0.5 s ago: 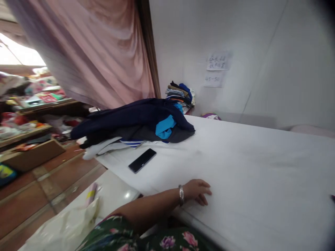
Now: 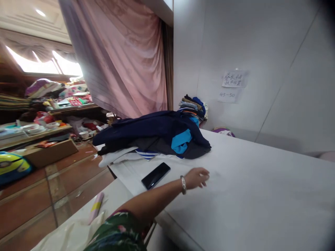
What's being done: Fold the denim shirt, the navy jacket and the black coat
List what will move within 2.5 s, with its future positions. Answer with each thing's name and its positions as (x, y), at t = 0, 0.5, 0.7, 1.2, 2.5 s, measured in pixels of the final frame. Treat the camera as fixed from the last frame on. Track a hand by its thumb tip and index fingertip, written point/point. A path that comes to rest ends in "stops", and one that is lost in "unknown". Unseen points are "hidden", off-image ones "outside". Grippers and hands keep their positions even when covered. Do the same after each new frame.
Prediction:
navy jacket with light blue panels: (154, 130) (148, 129) (145, 129) (149, 130) (184, 159)
left hand: (209, 178)/(209, 176) (179, 130)/(178, 122) (178, 131)/(176, 125) (176, 127)/(176, 128) (162, 150)/(166, 139)

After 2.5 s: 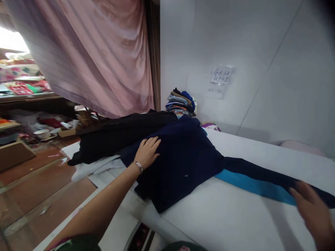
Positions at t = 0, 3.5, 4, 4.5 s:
navy jacket with light blue panels: (183, 160) (268, 216) (263, 210) (257, 203)
left hand: (158, 153)/(162, 141) (231, 161)/(229, 162) unknown

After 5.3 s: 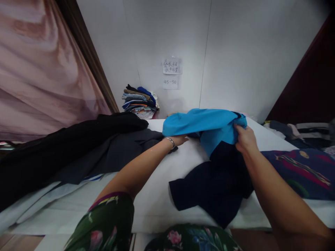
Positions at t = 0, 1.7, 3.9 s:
navy jacket with light blue panels: (215, 160) (215, 173) (207, 151)
left hand: (195, 135)/(193, 129) (208, 156)/(209, 157) (196, 110)/(196, 100)
right hand: (233, 123)/(233, 121) (250, 145)/(251, 142) (226, 99)/(225, 99)

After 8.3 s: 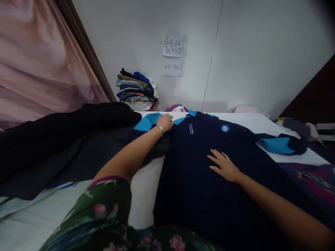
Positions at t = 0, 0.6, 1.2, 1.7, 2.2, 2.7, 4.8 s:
navy jacket with light blue panels: (215, 174) (216, 172) (214, 171) (213, 168) (207, 177) (213, 183) (210, 180)
left hand: (173, 123)/(171, 120) (167, 180)/(161, 172) (182, 233)/(181, 197) (177, 208)/(178, 195) (150, 217)/(153, 207) (141, 234)/(149, 204) (171, 137)/(168, 141)
right hand: (211, 167)/(207, 156) (221, 165)/(218, 155) (332, 246)/(330, 221) (312, 231)/(312, 213) outside/(312, 224) outside/(283, 247) (206, 205)/(202, 184)

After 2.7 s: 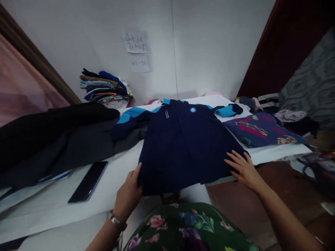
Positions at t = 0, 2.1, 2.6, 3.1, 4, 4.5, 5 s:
left hand: (137, 182)/(140, 165) (150, 123)/(148, 127) unknown
right hand: (232, 169)/(224, 160) (181, 156)/(178, 146) (171, 131)/(174, 125) (171, 132)/(174, 126) (188, 120)/(191, 116) (211, 119)/(213, 117) (238, 143)/(237, 143)

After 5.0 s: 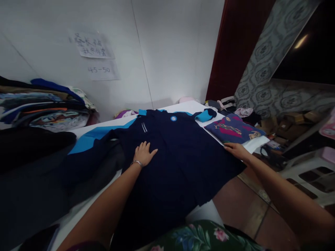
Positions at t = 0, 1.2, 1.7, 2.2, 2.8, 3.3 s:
right hand: (224, 146)/(222, 145) (206, 153)/(203, 147) (209, 110)/(209, 111) unknown

